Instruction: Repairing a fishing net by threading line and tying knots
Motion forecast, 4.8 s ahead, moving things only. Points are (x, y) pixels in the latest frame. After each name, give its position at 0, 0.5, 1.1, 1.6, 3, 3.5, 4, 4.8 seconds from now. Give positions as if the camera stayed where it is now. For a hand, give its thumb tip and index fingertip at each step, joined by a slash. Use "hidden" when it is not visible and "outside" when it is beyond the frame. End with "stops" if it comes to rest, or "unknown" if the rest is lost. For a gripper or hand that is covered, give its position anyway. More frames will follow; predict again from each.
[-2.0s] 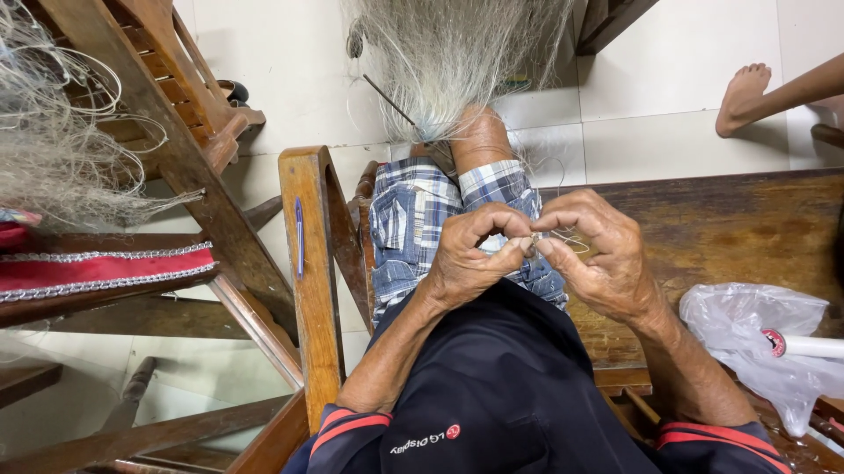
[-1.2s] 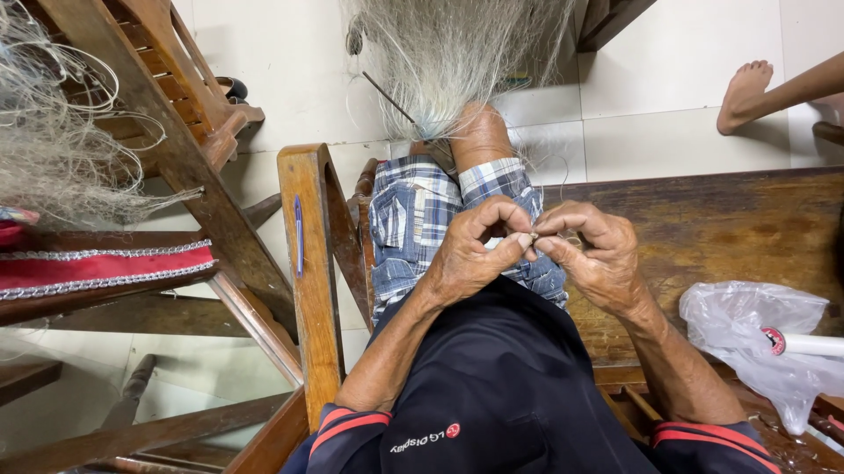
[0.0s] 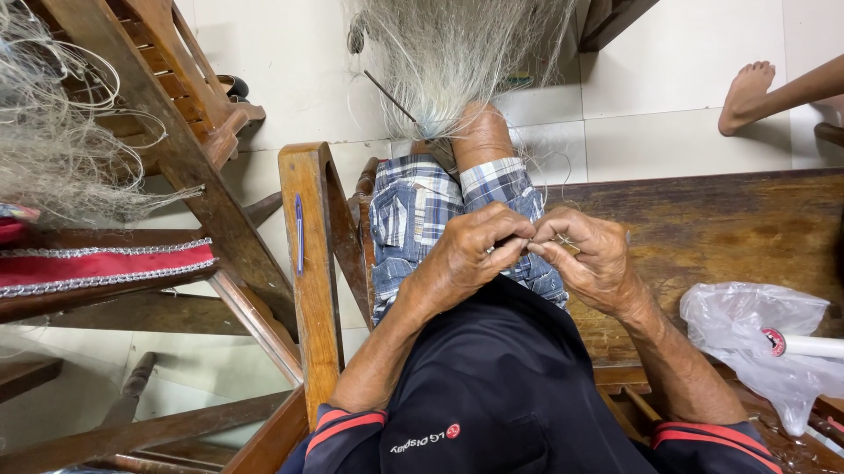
thin clear nylon fishing line: (535, 241) (533, 241) (543, 245) (536, 236) (535, 235) (536, 224) (533, 228) (545, 231)
left hand: (525, 237)/(535, 232) (526, 235)/(532, 233) (538, 242)/(544, 236) (536, 235)/(533, 239) (534, 229)/(532, 232) (523, 216)/(529, 207) (527, 215)/(532, 214) (537, 234)/(537, 231)
right hand: (532, 242)/(539, 244) (534, 241)/(542, 243) (548, 241)/(551, 238) (541, 233)/(547, 232) (533, 228)/(538, 229) (546, 223)/(548, 223) (540, 232)/(540, 227) (552, 226)/(555, 229)

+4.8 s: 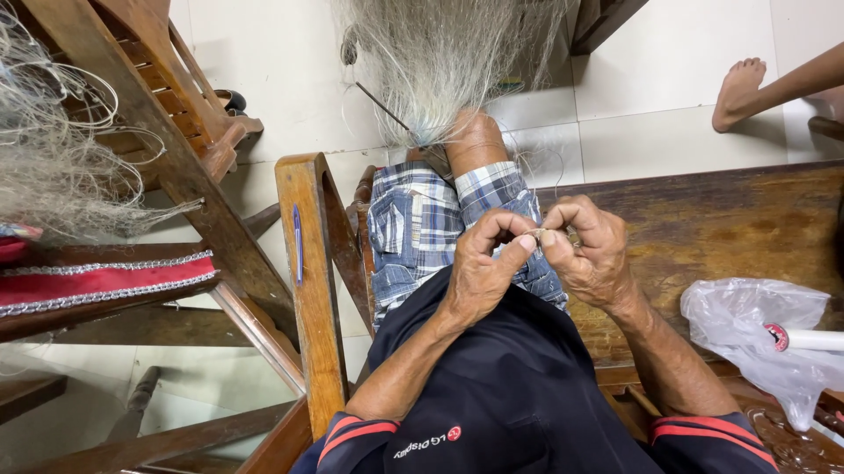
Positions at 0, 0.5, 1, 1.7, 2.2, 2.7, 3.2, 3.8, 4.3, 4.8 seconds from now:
right hand: (546, 227)/(549, 231) (550, 222)/(562, 227) (548, 236)/(555, 231) (546, 233)/(550, 232) (545, 227)/(561, 229) (565, 226)/(551, 233) (549, 230)/(549, 229) (550, 225)/(560, 228) (551, 238)/(563, 242) (551, 236)/(554, 232)

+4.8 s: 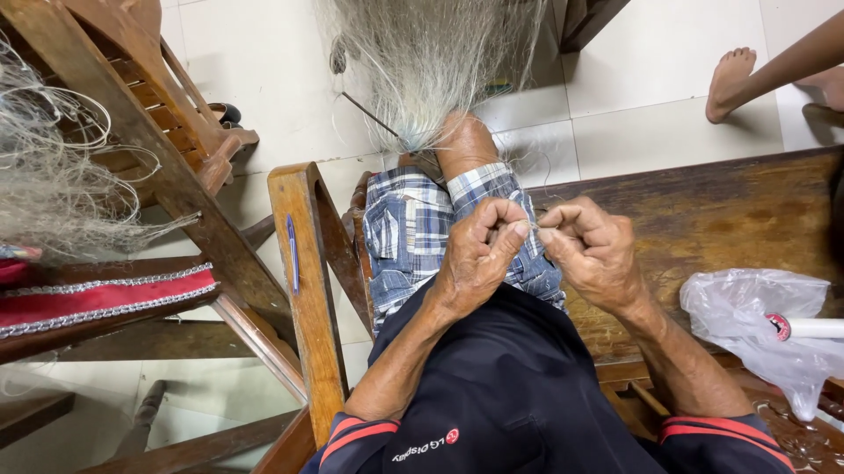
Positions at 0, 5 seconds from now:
thin clear nylon fishing line: (534, 228) (579, 197)
left hand: (522, 225)/(522, 225) (447, 165)/(452, 137)
right hand: (543, 234)/(546, 230) (774, 166)/(758, 173)

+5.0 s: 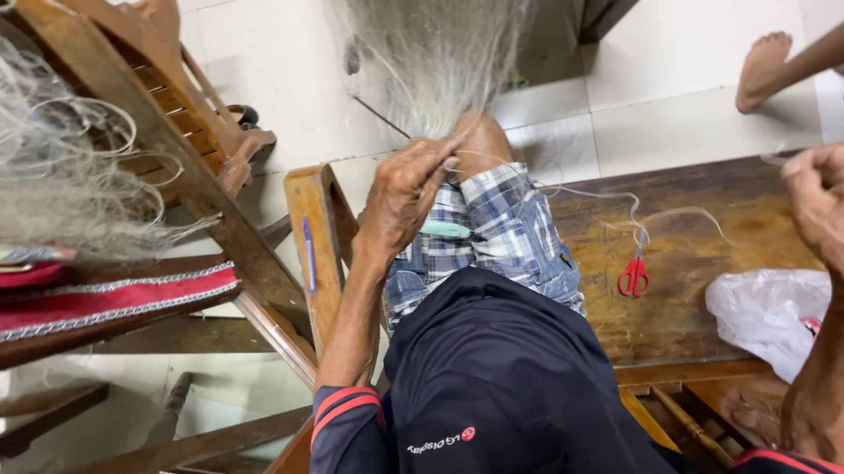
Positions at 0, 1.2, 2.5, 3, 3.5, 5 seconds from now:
thin clear nylon fishing line: (593, 195) (504, 178) (513, 170) (504, 175) (500, 172) (496, 172)
left hand: (456, 165)/(461, 137) (503, 179)/(507, 170) (499, 172)/(504, 167) (499, 180)/(504, 180) (497, 176)/(502, 171) (493, 179)/(494, 172)
right hand: (805, 159)/(788, 167) (505, 178)/(505, 174) (528, 163)/(535, 156) (508, 176)/(512, 170) (502, 172)/(510, 182) (501, 170)/(499, 170)

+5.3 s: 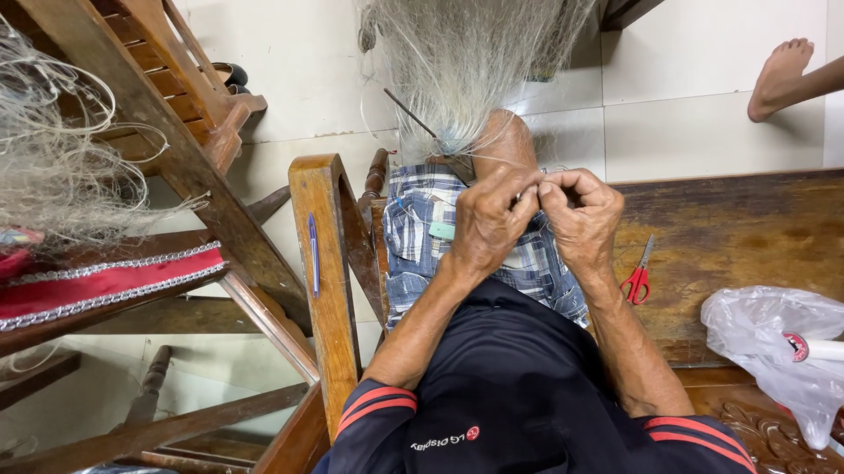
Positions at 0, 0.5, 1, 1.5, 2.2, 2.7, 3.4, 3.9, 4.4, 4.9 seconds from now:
thin clear nylon fishing line: (539, 182) (549, 185) (543, 188) (532, 176) (538, 174) (537, 155) (542, 164) (545, 175) (539, 178) (555, 186)
left hand: (531, 184)/(544, 174) (539, 186)/(549, 183) (537, 185)/(547, 172) (529, 173)/(533, 167) (528, 180)/(536, 176) (529, 151)/(535, 150) (533, 157)/(535, 158) (551, 215)/(526, 214) (470, 168)/(482, 187) (540, 216)/(542, 222)
right hand: (544, 183)/(542, 183) (554, 183)/(552, 181) (549, 182)/(549, 184) (536, 172)/(535, 173) (539, 175)/(536, 176) (549, 151)/(543, 156) (553, 165)/(549, 168) (548, 168)/(545, 170) (562, 169)/(560, 175) (575, 169)/(574, 173)

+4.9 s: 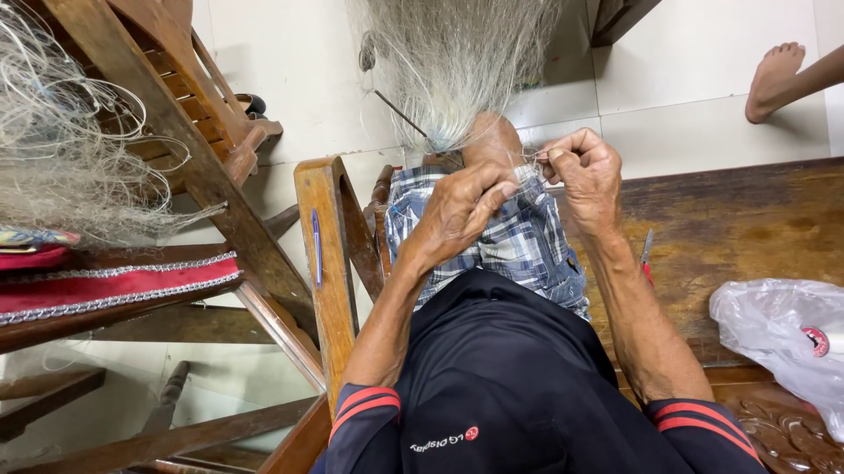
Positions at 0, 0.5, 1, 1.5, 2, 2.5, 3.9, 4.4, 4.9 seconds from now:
thin clear nylon fishing line: (530, 162) (534, 168) (539, 156) (520, 162) (505, 149) (474, 147) (498, 156) (507, 171) (482, 161)
left hand: (513, 184)/(517, 191) (520, 170)/(530, 159) (521, 166)/(526, 164) (479, 171)/(493, 170) (457, 153)/(461, 126) (461, 149)/(478, 130) (460, 192)/(446, 171) (499, 179)/(498, 172) (410, 175)/(421, 182)
right hand: (552, 149)/(551, 153) (542, 176)/(542, 178) (562, 116)/(553, 119) (549, 132)/(548, 140) (558, 135)/(581, 111) (484, 148)/(487, 143) (527, 148)/(528, 159) (518, 161)/(521, 171) (521, 151)/(523, 165)

